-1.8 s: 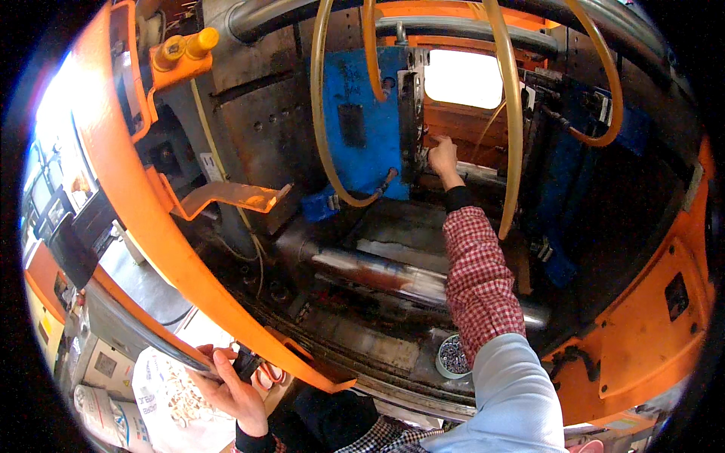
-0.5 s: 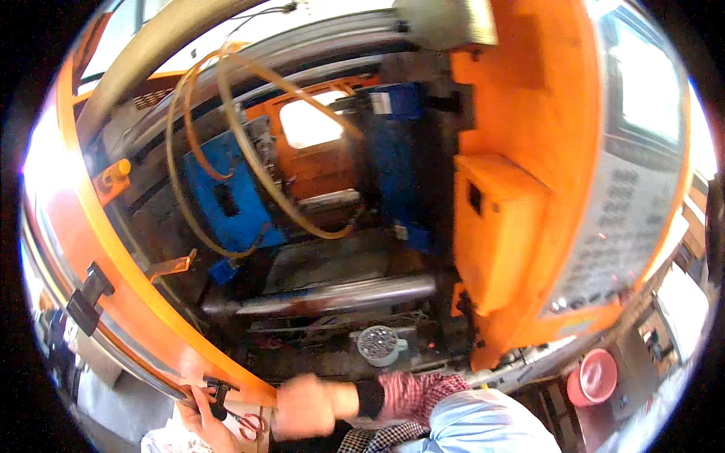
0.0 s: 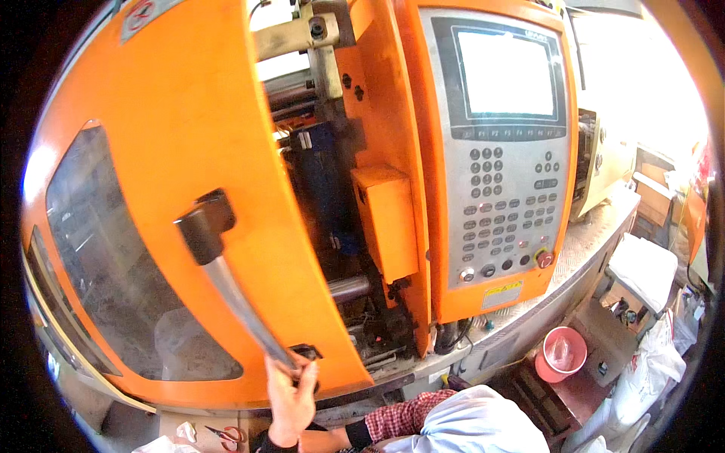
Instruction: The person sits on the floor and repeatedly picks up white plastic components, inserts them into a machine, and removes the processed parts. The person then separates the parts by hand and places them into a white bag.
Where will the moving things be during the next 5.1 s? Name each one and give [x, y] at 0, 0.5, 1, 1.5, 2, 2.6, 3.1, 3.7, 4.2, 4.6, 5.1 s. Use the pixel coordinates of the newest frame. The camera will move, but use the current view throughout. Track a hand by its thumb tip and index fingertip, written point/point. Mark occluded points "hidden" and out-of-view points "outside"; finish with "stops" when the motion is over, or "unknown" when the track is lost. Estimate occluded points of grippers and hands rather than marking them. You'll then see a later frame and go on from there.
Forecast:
orange sliding machine door with window and handle: [159, 238] [250, 206] [233, 316] stops
left hand: [312, 365]/[297, 355] [413, 337]/[402, 333] [395, 369]/[345, 337] outside outside outside outside outside outside outside outside
right hand: outside [294, 452]/[294, 447] outside outside outside outside outside outside outside outside outside

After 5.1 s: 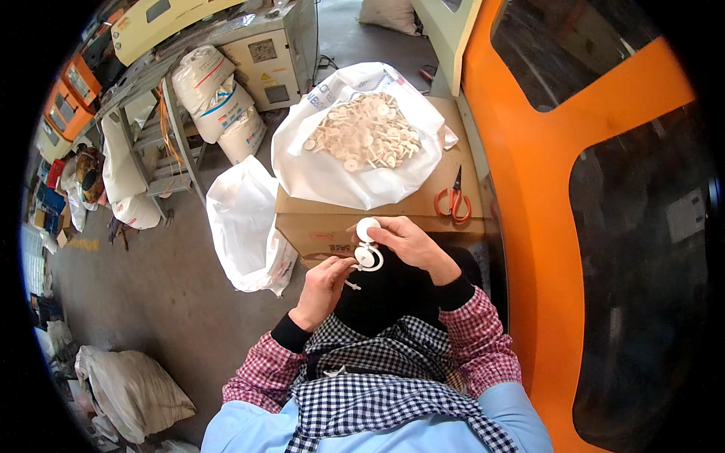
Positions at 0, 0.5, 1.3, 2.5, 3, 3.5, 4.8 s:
white plastic runner with curved branches: [361, 268] [354, 282] [367, 298] [355, 273] [355, 265] [336, 274] hidden
white plastic disc with stem: [368, 230] [358, 268] hidden hidden hidden hidden hidden
white plastic disc with stem: [365, 256] [369, 260] [376, 266] [358, 300] [363, 287] [405, 153] hidden
left hand: [348, 272]/[353, 261] [347, 271]/[370, 282] [354, 300]/[358, 289] [358, 280]/[368, 286] [355, 270]/[364, 277] [329, 283]/[330, 271] outside
right hand: [369, 233]/[356, 233] [356, 278]/[357, 250] [381, 255]/[378, 273] [374, 302]/[370, 289] [374, 293]/[373, 284] [404, 156]/[396, 171] [466, 304]/[464, 298]

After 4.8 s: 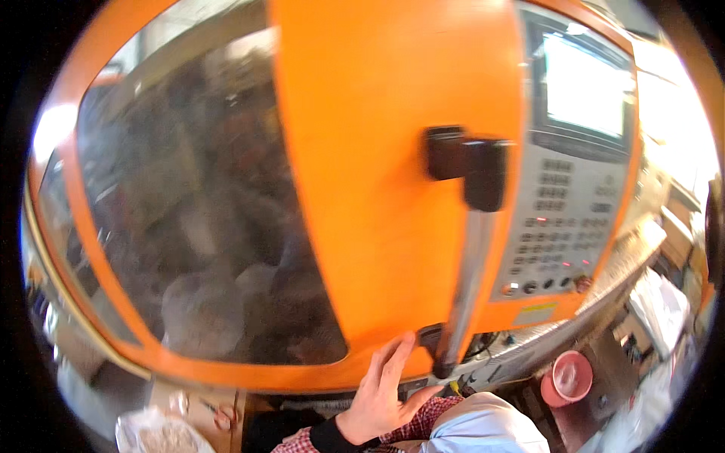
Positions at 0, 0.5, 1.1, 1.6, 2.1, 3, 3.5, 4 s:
orange sliding machine door with window and handle: [312, 204] [286, 179] [150, 216] [127, 301] [117, 320] stops
left hand: [433, 386]/[408, 339] [455, 346]/[442, 343] [269, 361]/[262, 357] [185, 351]/[182, 351] [180, 366]/[165, 363] [333, 328]/[347, 329] [339, 332]/[347, 331] [333, 342]/[340, 339]
right hand: [283, 434]/[282, 434] [304, 443]/[303, 439] [318, 444]/[319, 442] [373, 350]/[369, 345] [362, 339]/[358, 329] [353, 331]/[350, 328] [354, 330]/[351, 327] [345, 326]/[339, 322]

